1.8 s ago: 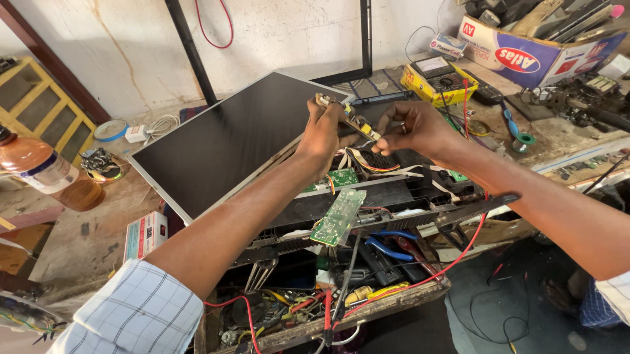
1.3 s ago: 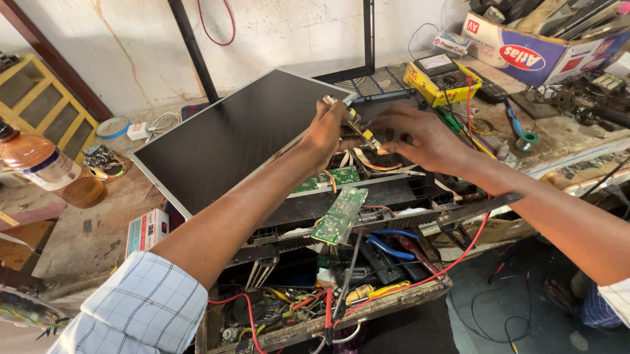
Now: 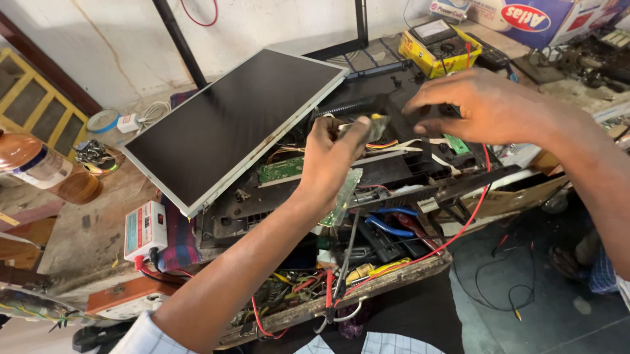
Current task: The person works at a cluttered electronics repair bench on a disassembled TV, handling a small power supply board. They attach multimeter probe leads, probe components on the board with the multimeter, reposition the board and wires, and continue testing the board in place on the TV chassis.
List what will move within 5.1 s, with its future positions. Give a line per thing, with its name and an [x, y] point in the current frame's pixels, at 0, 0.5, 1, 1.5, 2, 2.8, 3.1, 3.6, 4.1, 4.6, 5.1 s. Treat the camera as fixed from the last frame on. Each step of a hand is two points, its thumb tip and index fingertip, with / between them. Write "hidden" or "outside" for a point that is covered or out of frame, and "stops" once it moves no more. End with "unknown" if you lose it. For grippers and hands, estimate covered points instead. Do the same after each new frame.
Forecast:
small orange power supply board: [362, 128] [353, 125] [349, 125] [351, 126] [351, 127] [355, 130] [369, 131] [398, 162] [395, 181] [392, 169] [392, 169]
left hand: [368, 118]/[352, 127] [334, 116]/[344, 122] [330, 115]/[339, 118] [329, 116]/[339, 119] [331, 116]/[342, 121] [335, 117]/[347, 123] [365, 127]/[366, 126] [410, 190]/[401, 160] [410, 216]/[396, 188] [410, 277]/[399, 250] outside
right hand: [425, 134]/[412, 111] [453, 283]/[425, 247] outside outside outside outside outside outside outside outside/[382, 351] [427, 290]/[423, 279]

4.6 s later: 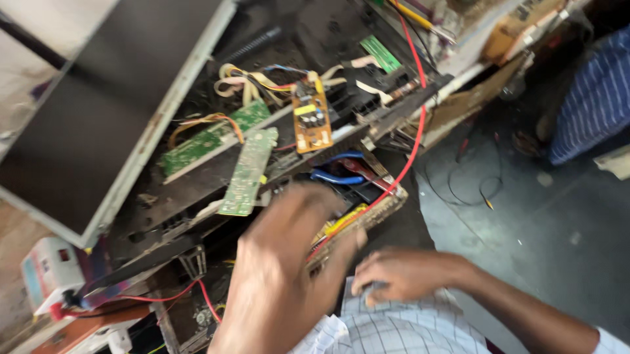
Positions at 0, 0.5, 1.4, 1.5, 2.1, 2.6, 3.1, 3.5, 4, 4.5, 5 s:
red multimeter probe with lead: [282, 274] [282, 274] [282, 274] [282, 274] [431, 288] [452, 276] [465, 232] [428, 268] [435, 258] [429, 240] [426, 233]
left hand: [350, 241]/[334, 213] [355, 333]/[348, 300] [336, 268]/[335, 251] [347, 278]/[349, 258] [303, 249]/[315, 239] [359, 251]/[364, 243] [393, 292]/[404, 283] [414, 297]/[429, 283] [349, 297]/[376, 300] [247, 314]/[251, 301] outside
right hand: [368, 306]/[358, 294] [396, 217]/[391, 208] [341, 213]/[333, 218] [343, 207]/[334, 212] [359, 316]/[376, 306] [396, 280]/[392, 285] [386, 219]/[375, 232] [378, 282]/[354, 280] [387, 271]/[368, 266] [381, 266]/[363, 264] [378, 262]/[363, 263]

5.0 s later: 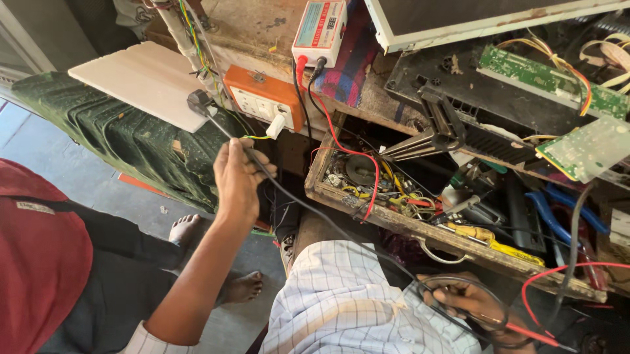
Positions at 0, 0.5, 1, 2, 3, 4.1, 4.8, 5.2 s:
red multimeter probe with lead: [530, 333] [513, 326] stops
black power cord with plug: [200, 101] [149, 75] [217, 107] [244, 122] [245, 115] [233, 120] [254, 123] [269, 125]
left hand: [238, 139]/[250, 144] [165, 95]/[182, 102] [230, 115]/[232, 103] [247, 134]/[233, 123] [250, 125]/[235, 123] [237, 135]/[222, 131] unknown
right hand: [437, 295]/[420, 280] [429, 285]/[413, 271] [474, 261]/[472, 258] [485, 263]/[481, 257] [482, 262]/[477, 261] [473, 267]/[470, 263] [468, 277]/[468, 273] [561, 306]/[562, 298]

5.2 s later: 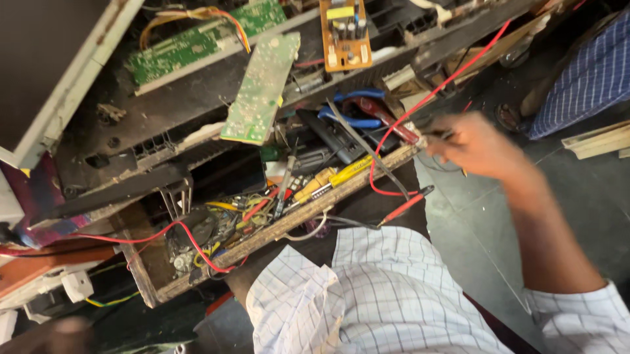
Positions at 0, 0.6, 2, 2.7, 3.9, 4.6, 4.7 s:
red multimeter probe with lead: [404, 207] [408, 205] [460, 271] [401, 122] [544, 223] hidden hidden
grey multimeter probe with black lead: [285, 183] [285, 183] [285, 183] [285, 183] [394, 106] [392, 173] [386, 183]
left hand: [87, 319]/[61, 310] [411, 251]/[413, 236] [433, 272]/[430, 260] [367, 168]/[367, 152] [385, 136]/[383, 115] [388, 207]/[365, 199] [384, 207]/[355, 205]
right hand: [429, 148]/[426, 139] [446, 154]/[445, 147] [465, 303]/[455, 271] [411, 161]/[400, 121] [563, 273]/[541, 261] unknown

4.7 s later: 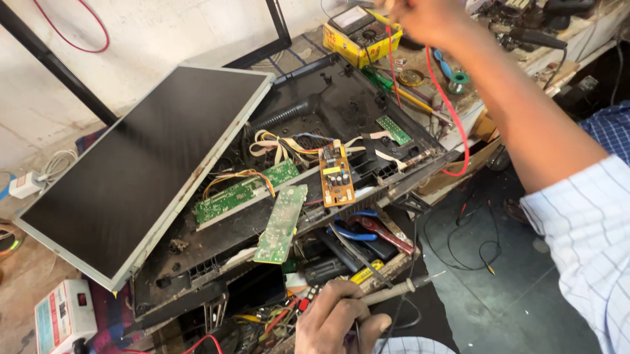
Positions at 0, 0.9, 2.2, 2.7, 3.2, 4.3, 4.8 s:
red multimeter probe with lead: hidden hidden hidden [438, 195] [404, 205] [397, 200] [390, 198]
grey multimeter probe with black lead: [390, 292] [363, 303] [314, 243] [315, 211] stops
left hand: [387, 317]/[361, 316] [368, 300]/[356, 291] [335, 219]/[333, 201] [332, 203]/[332, 192] [337, 201]/[337, 195] stops

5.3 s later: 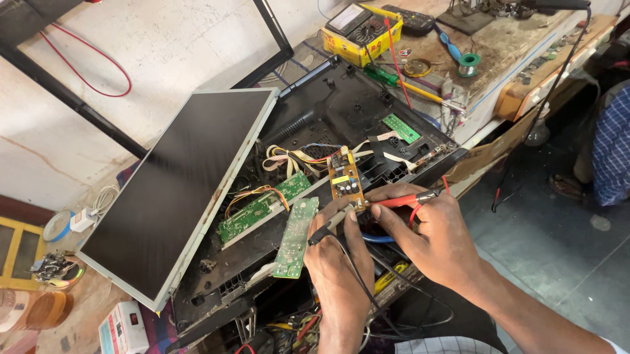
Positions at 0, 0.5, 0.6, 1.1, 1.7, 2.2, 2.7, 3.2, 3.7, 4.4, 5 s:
red multimeter probe with lead: [401, 201] [418, 204] [418, 205] [418, 204] [412, 205] [402, 208] [401, 207] [392, 203] [375, 190] stops
grey multimeter probe with black lead: [333, 222] [330, 274] [331, 279] [327, 264] [296, 173] [307, 157] [308, 149] [312, 151] stops
left hand: [350, 214]/[347, 205] [343, 250]/[334, 233] [344, 256]/[334, 239] [341, 238]/[331, 224] [318, 182]/[319, 181] [324, 170]/[324, 172] [325, 169]/[318, 176] stops
right hand: [377, 211]/[371, 200] [389, 211]/[384, 201] [390, 211]/[385, 202] [393, 206]/[384, 200] [387, 209]/[385, 194] [377, 213]/[377, 196] [375, 213]/[373, 197] [368, 207]/[368, 192] [357, 197]/[357, 191] stops

